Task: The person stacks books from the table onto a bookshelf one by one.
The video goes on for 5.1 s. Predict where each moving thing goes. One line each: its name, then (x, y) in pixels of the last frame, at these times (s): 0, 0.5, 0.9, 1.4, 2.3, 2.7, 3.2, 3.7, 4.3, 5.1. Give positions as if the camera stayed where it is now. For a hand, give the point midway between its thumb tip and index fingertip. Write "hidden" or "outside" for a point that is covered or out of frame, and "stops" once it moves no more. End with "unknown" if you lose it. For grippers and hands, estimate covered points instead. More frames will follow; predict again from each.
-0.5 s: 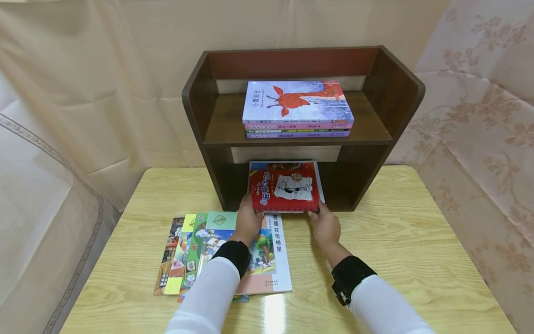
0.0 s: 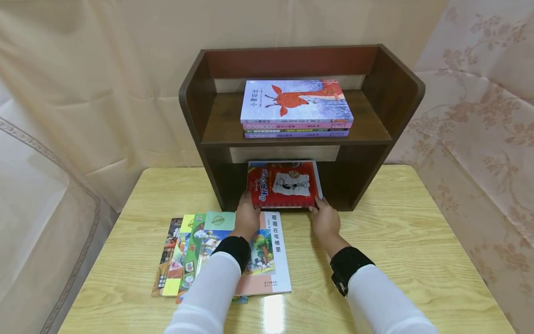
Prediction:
pink and white book: (261, 253) (261, 253) (261, 253) (261, 253) (261, 253) (261, 253) (261, 253) (262, 250) (257, 249) (262, 239)
left hand: (259, 196) (257, 193) (257, 191) (257, 193) (237, 215) (240, 245) (251, 256) (251, 259) (244, 253) (247, 245)
right hand: (313, 202) (312, 199) (312, 197) (311, 197) (303, 209) (301, 221) (296, 235) (289, 245) (287, 241) (283, 236)

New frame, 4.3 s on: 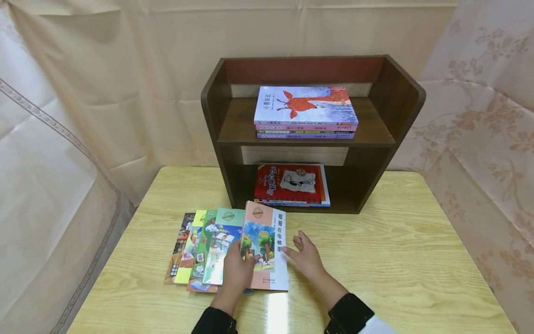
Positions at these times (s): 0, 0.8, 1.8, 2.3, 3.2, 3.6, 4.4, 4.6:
pink and white book: (264, 244) (269, 234) (282, 242) (290, 248) (293, 242) (292, 228) (284, 193) (286, 183)
left hand: (252, 248) (255, 240) (249, 227) (256, 230) (261, 231) (257, 223) (247, 202) (246, 195)
right hand: (293, 238) (290, 234) (303, 227) (306, 230) (314, 218) (326, 201) (329, 208) (332, 199)

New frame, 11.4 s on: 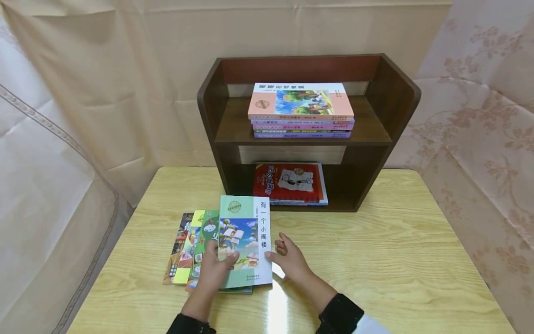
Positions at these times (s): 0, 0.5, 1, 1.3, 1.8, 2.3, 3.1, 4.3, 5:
mint green and white book: (244, 241) (254, 236) (264, 231) (275, 228) (285, 237) (292, 243) (297, 243) (287, 213) (286, 200)
left hand: (233, 250) (244, 244) (255, 237) (259, 236) (255, 228) (255, 230) (262, 229) (254, 216) (255, 206)
right hand: (275, 241) (276, 239) (288, 229) (299, 228) (310, 231) (314, 233) (313, 228) (326, 201) (316, 206)

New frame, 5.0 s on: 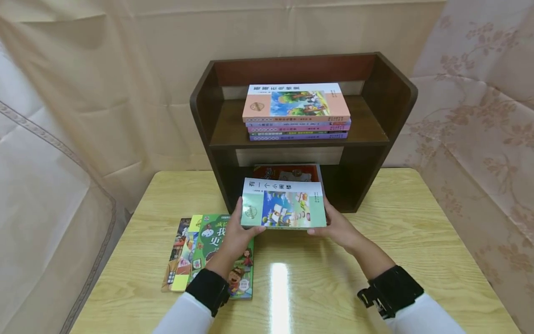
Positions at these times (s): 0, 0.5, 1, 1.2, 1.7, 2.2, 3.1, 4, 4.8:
mint green and white book: (284, 203) (284, 199) (283, 198) (285, 196) (284, 189) (285, 186) stops
left hand: (253, 210) (256, 205) (257, 204) (260, 202) (261, 197) (262, 194) (261, 193) (224, 221) (207, 251)
right hand: (315, 208) (313, 208) (313, 211) (315, 209) (317, 203) (316, 198) (315, 197) (296, 211) (270, 233)

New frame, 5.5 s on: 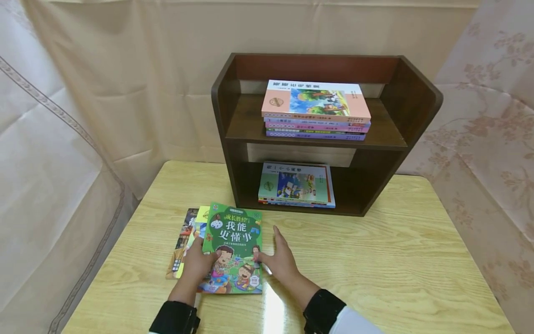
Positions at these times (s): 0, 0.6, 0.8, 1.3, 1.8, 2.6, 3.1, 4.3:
green book with cartoon children: (233, 248) (237, 248) (244, 246) (258, 240) (270, 250) (288, 263) (294, 261) (287, 222)
left hand: (215, 246) (224, 244) (228, 242) (239, 240) (239, 233) (243, 243) (250, 245) (242, 229)
right hand: (267, 239) (261, 239) (265, 237) (284, 228) (292, 229) (301, 233) (307, 234) (327, 206)

